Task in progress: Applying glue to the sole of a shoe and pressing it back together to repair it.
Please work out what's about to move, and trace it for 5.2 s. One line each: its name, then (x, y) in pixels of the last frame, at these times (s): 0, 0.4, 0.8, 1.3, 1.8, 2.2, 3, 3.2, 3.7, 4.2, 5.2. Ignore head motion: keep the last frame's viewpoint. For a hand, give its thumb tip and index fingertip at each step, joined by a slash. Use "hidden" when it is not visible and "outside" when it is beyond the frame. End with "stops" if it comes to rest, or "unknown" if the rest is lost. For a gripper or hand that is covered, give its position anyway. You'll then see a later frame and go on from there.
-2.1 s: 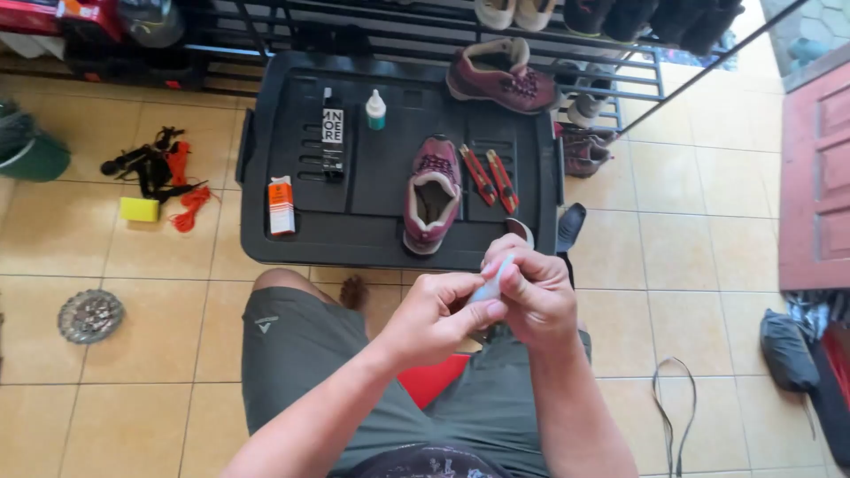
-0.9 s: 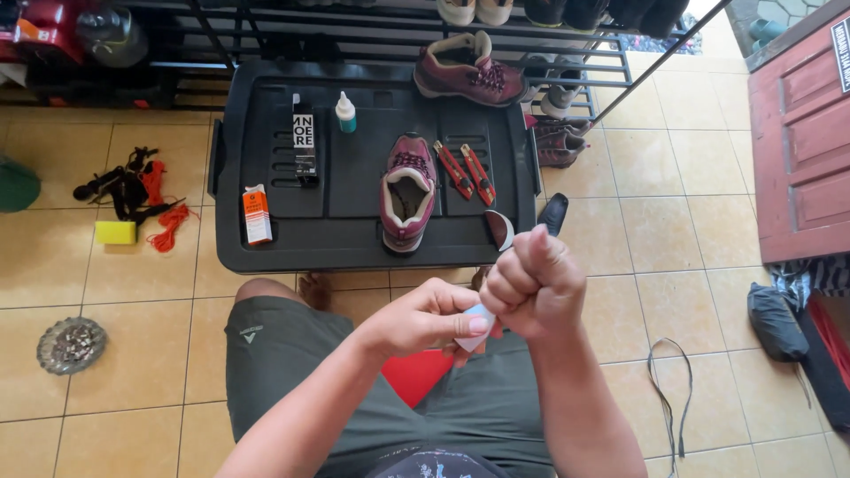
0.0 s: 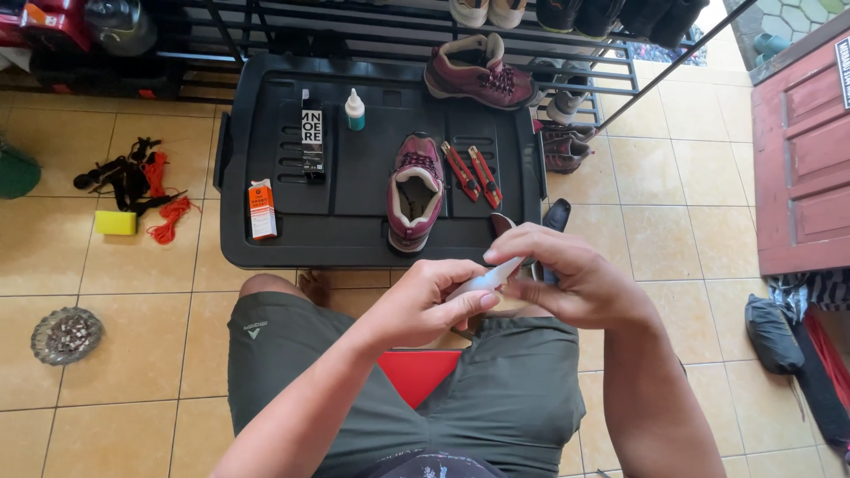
small white glue bottle with orange label: (478, 284) (478, 285) (476, 286) (480, 295) (483, 295) (481, 287) (475, 277) (472, 279) (467, 269) (469, 254) (458, 292)
translucent pointed glue cap: (510, 267) (515, 268) (519, 274) (523, 282) hidden hidden hidden hidden hidden hidden hidden
left hand: (492, 298)/(499, 293) (494, 296)/(501, 287) (493, 295)/(501, 286) (495, 309)/(509, 297) (498, 311)/(508, 299) (495, 297)/(502, 297) (488, 287)/(494, 283) (481, 291)/(493, 289) (474, 278)/(475, 258) (470, 260)/(473, 244) (470, 274)/(481, 290)
right hand: (500, 284)/(489, 264) (498, 286)/(482, 272) (514, 275)/(498, 275) (523, 299)/(516, 275) (519, 297)/(503, 285) (505, 292)/(532, 288) (503, 276)/(494, 272) (493, 271)/(494, 275) (484, 257)/(500, 267) (482, 237)/(475, 253) (558, 206)/(528, 249)

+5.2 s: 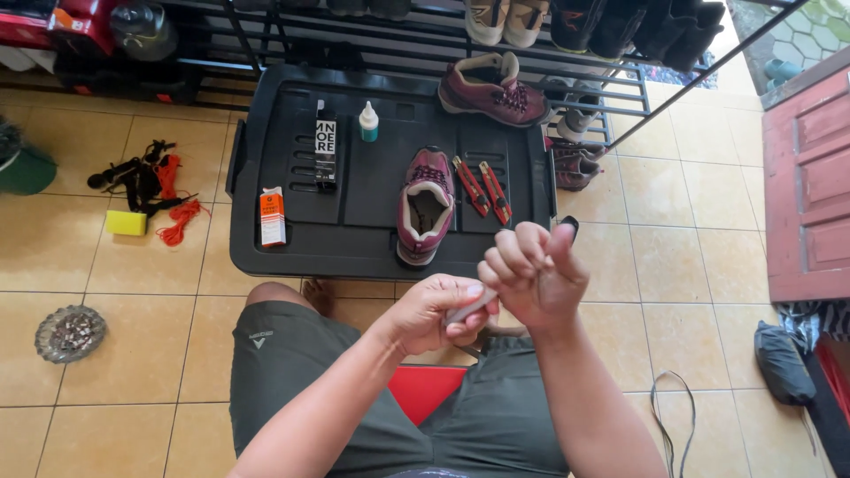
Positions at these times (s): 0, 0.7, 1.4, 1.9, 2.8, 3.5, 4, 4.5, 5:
small white glue bottle with orange label: (469, 308) (473, 282) (463, 284) (450, 297) (452, 270) (458, 269) (446, 280) (460, 271) (440, 291)
left hand: (481, 290)/(491, 307) (480, 283)/(481, 276) (468, 291)/(472, 279) (458, 285)/(471, 284) (473, 282)/(470, 247) (449, 270)/(444, 277) (447, 270)/(446, 290) (451, 273)/(456, 261) (451, 279)/(456, 296)
right hand: (574, 225)/(542, 267) (532, 203)/(514, 254) (525, 210)/(507, 259) (522, 211)/(512, 259) (471, 259)/(468, 253) (492, 270)/(482, 274) (477, 270)/(477, 269) (466, 273)/(484, 279) (459, 284)/(467, 281)

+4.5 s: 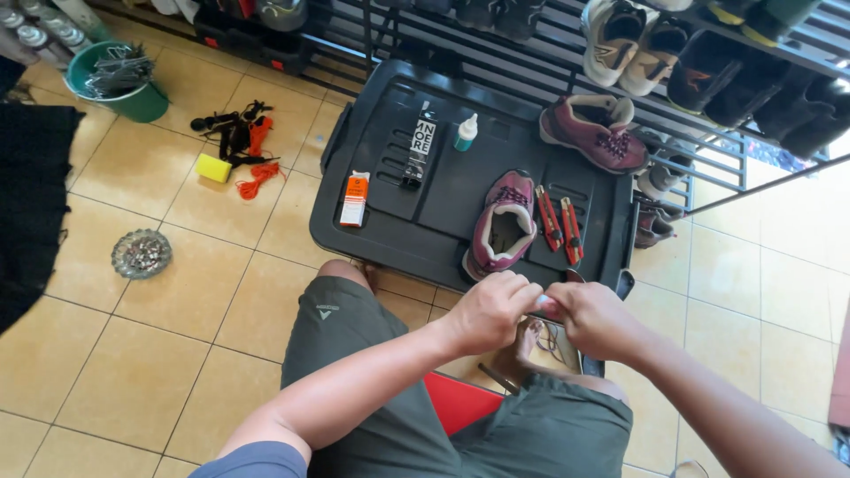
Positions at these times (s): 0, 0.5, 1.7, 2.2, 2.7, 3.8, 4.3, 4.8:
small white glue bottle with orange label: (539, 304) (519, 319) (529, 335) (542, 322) (549, 317) stops
translucent pointed glue cap: hidden hidden hidden hidden hidden (601, 311) (596, 323) (587, 326)
left hand: (535, 304)/(542, 294) (531, 310)/(533, 329) (549, 323)/(540, 346) (553, 304)/(552, 332) (554, 303)/(565, 323) (563, 313)/(577, 325) (562, 325)/(583, 316) (556, 326)/(574, 316)
right hand: (542, 307)/(558, 318) (544, 319)/(550, 317) (569, 349)/(556, 346) (570, 314)/(558, 314) (579, 297)/(566, 306) (611, 312)/(612, 293) (608, 323)/(607, 304) (602, 326)/(601, 311)

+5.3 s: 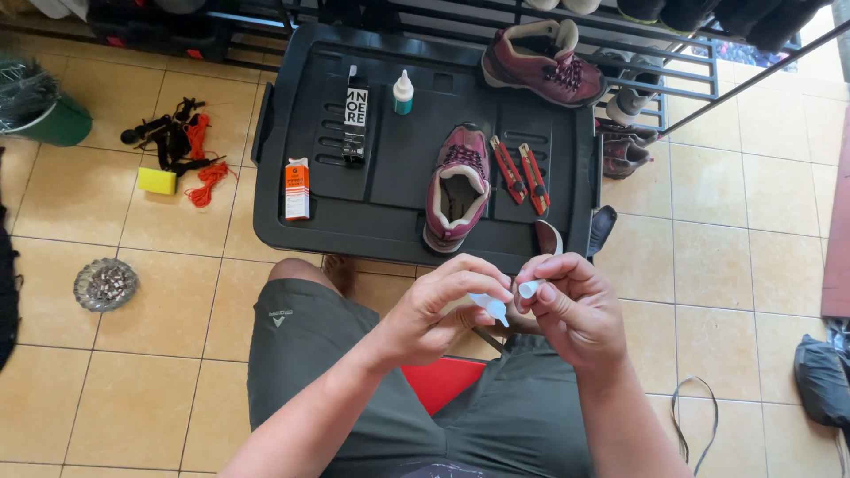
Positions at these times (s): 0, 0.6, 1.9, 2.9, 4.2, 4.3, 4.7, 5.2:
small white glue bottle with orange label: (489, 305) (483, 302) (448, 279) (501, 308) (487, 295) (491, 292) (501, 288) (502, 281)
translucent pointed glue cap: (529, 288) (536, 297) (505, 261) (515, 266) stops
left hand: (491, 313)/(510, 298) (485, 308)/(503, 292) (457, 285)/(457, 266) (503, 312)/(508, 297) (498, 304)/(495, 284) (498, 301)/(497, 283) (516, 298)/(511, 279) (520, 293)/(516, 282)
right hand: (542, 289)/(540, 274) (544, 294)/(543, 283) (505, 261)/(513, 240) (505, 310)/(532, 282) (524, 299)/(522, 300) (516, 306)/(512, 292) (500, 302)/(498, 283) (511, 298)/(499, 284)

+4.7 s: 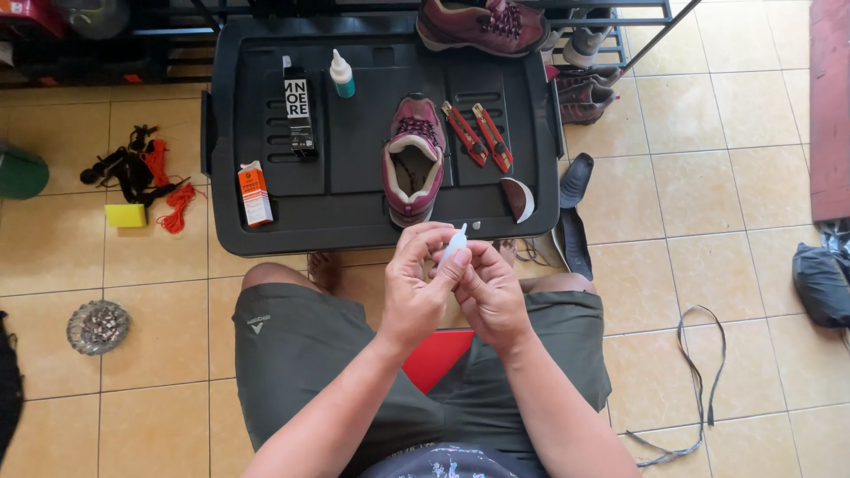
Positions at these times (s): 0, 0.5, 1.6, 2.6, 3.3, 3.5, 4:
small white glue bottle with orange label: (456, 247) (456, 240) (499, 232) (634, 200) (643, 218) (635, 227) (622, 233)
curved maroon and white patch: (518, 199) (518, 199) (518, 199) (534, 194) (537, 216) (527, 231) (517, 239)
left hand: (466, 253)/(460, 236) (469, 248)/(464, 237) (466, 237)/(445, 200) (523, 196)/(533, 167) (524, 219)/(514, 150) (511, 236)/(500, 159) (501, 241)/(491, 165)
right hand: (460, 262)/(456, 244) (473, 256)/(459, 245) (512, 240)/(501, 229) (654, 210)/(649, 197) (661, 215)/(653, 198) (646, 225)/(638, 207) (630, 229)/(628, 210)

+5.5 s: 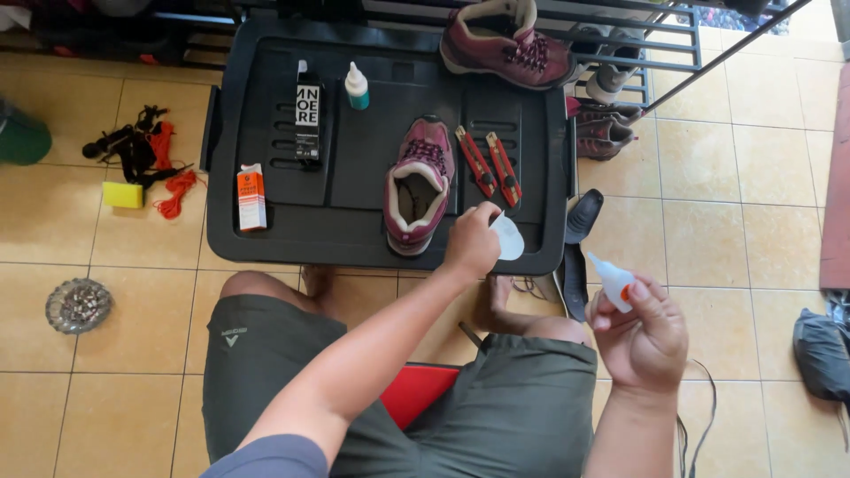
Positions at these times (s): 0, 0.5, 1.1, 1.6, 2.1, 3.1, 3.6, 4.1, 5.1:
small white glue bottle with orange label: (615, 284) (603, 260) (521, 244) (477, 264) (507, 276) (477, 305) (470, 309) (458, 310) (455, 310)
maroon and pink hiking shoe: (418, 185) (422, 182) (429, 355) (410, 406) (406, 404) (411, 381) (398, 392) (392, 397) (392, 399)
left hand: (483, 232)/(499, 214) (395, 201)/(417, 157) (381, 406)/(399, 369) (363, 378)/(373, 344) (420, 313)/(429, 303) (418, 270)/(419, 286) (424, 282)/(392, 306) (421, 286)/(395, 309) (420, 285)/(401, 313)
right hand: (633, 288)/(630, 279) (618, 263)/(607, 266) (535, 253)/(527, 251) (490, 263)/(471, 261) (522, 278)/(502, 272) (487, 311)/(490, 297) (474, 316)/(472, 299) (467, 317)/(463, 305) (464, 315)/(462, 301)

